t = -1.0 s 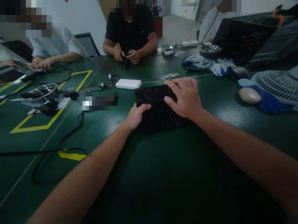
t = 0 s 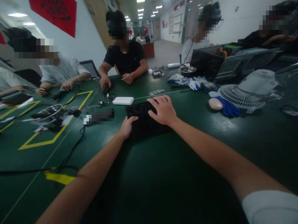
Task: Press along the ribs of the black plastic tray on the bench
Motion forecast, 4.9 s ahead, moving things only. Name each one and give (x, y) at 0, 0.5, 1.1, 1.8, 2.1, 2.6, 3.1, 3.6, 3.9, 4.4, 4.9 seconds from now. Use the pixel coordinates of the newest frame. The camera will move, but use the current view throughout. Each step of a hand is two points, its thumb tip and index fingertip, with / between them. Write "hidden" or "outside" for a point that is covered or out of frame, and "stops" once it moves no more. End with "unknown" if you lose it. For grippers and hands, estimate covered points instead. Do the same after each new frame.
black ribbed plastic tray (monitor base): (148, 119) (149, 119) (154, 120) (155, 120) (155, 120) (156, 118) (159, 116) (173, 99) (184, 91) (188, 89) (202, 89)
small black stand neck with hinge: hidden hidden hidden hidden hidden hidden hidden (162, 105) (175, 96) (177, 96) (178, 99)
left hand: (138, 118)/(137, 115) (138, 119)/(137, 116) (141, 121)/(142, 120) (142, 121)/(143, 122) (142, 121)/(143, 122) (144, 122)/(145, 121) (150, 130)/(151, 130) (145, 128)/(148, 126) (146, 128)/(148, 128) stops
right hand: (150, 111)/(148, 101) (151, 116)/(148, 100) (155, 115)/(153, 112) (152, 115)/(155, 114) (154, 115)/(153, 112) (156, 113)/(156, 113) (155, 115)/(157, 103) (172, 114)/(168, 100) (191, 102)/(190, 95) (195, 100)/(194, 97) (201, 97)/(203, 96)

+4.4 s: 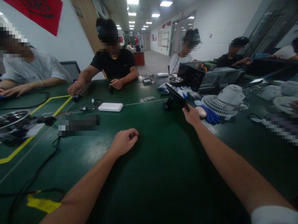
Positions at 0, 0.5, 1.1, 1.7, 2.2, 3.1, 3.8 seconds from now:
black ribbed plastic tray (monitor base): (177, 97) (189, 98) (191, 98) (133, 118) (139, 123) (139, 128) (140, 129)
small black stand neck with hinge: (168, 104) (168, 106) (168, 106) (168, 106) (168, 106) (168, 110) (177, 107)
left hand: (137, 137)/(138, 137) (137, 138)/(139, 138) (137, 138)/(139, 138) (150, 139)/(141, 119) (132, 127)/(132, 123) (128, 132)/(127, 126) (128, 133)/(128, 127)
right hand: (184, 108)/(183, 104) (189, 105)/(190, 104) (190, 105)/(190, 105) (145, 132)/(142, 122) (155, 124)/(152, 113) (165, 115)/(168, 108) (183, 99)/(176, 102)

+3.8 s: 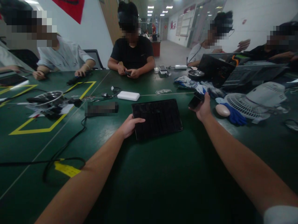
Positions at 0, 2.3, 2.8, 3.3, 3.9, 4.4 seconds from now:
black ribbed plastic tray (monitor base): (157, 119) hidden hidden (157, 123) (159, 126) (159, 127)
small black stand neck with hinge: (196, 101) (181, 110) (181, 111) (188, 109) (189, 108) (189, 107)
right hand: (204, 93)/(196, 96) (176, 110)/(176, 109) (172, 114)/(176, 111) (179, 113)/(182, 111) (183, 113)/(185, 109) (182, 110)/(185, 108)

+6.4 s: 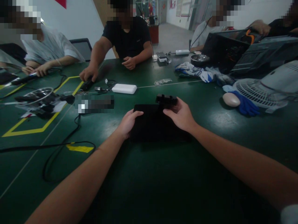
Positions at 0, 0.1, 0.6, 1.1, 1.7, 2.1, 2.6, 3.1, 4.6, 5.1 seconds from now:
black ribbed plastic tray (monitor base): (159, 123) (159, 124) (159, 123) (159, 125) (158, 126) (163, 127) (163, 127) (163, 127) (166, 112) (160, 118)
small black stand neck with hinge: (166, 103) (165, 104) (164, 104) (165, 110) (163, 112) hidden hidden hidden (142, 105) hidden
left hand: (143, 113)/(144, 111) (144, 113)/(144, 111) (143, 113)/(144, 112) (144, 113)/(144, 111) (144, 114)/(142, 116) (138, 111)/(135, 105) (158, 115)/(157, 108) (156, 119)/(155, 115) (146, 97)/(140, 103) unknown
right hand: (163, 112)/(165, 104) (163, 112)/(164, 105) (163, 112)/(164, 103) (162, 115)/(164, 111) (162, 117)/(165, 115) (162, 114)/(161, 96) (203, 88)/(213, 80) unknown

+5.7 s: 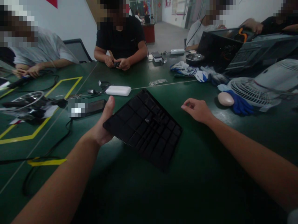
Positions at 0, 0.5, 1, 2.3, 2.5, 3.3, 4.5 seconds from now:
black ribbed plastic tray (monitor base): (145, 128) (187, 159) (187, 159) (166, 121) (161, 118) (158, 113) (137, 133)
small black stand neck with hinge: hidden (146, 118) (146, 117) (127, 111) (128, 111) (135, 116) (120, 109)
left hand: (115, 98)/(135, 117) (145, 123)/(145, 114) (149, 123)/(147, 112) (123, 110)/(122, 112) (125, 111)/(124, 112) (142, 120)/(139, 115) (124, 109)/(119, 110)
right hand: (182, 107)/(184, 108) (182, 107)/(184, 108) (180, 109)/(182, 109) (177, 113)/(186, 121) (179, 106)/(182, 107) (182, 109)/(183, 109) (166, 145)/(159, 136)

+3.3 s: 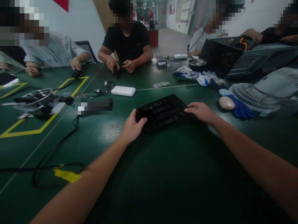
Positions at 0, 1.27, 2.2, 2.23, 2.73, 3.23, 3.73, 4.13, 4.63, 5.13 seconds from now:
black ribbed plastic tray (monitor base): (162, 113) (145, 129) (146, 133) (147, 132) (147, 128) (159, 110) (162, 111) (157, 111) (159, 113) (159, 126)
small black stand neck with hinge: (140, 115) (126, 108) (120, 108) (121, 108) (125, 109) (133, 107) (143, 106) (137, 92) (137, 104) (144, 105)
left hand: (146, 120)/(143, 115) (129, 108)/(125, 109) (123, 106)/(118, 108) (124, 106)/(118, 109) (131, 109)/(125, 108) unknown
right hand: (184, 110)/(185, 111) (171, 142)/(165, 132) (164, 148)/(164, 136) (163, 147)/(164, 135) (164, 148)/(156, 128) (181, 106)/(185, 104) (172, 113)/(175, 107) (169, 105)/(172, 103) (169, 106)/(172, 103) (169, 113)/(169, 108)

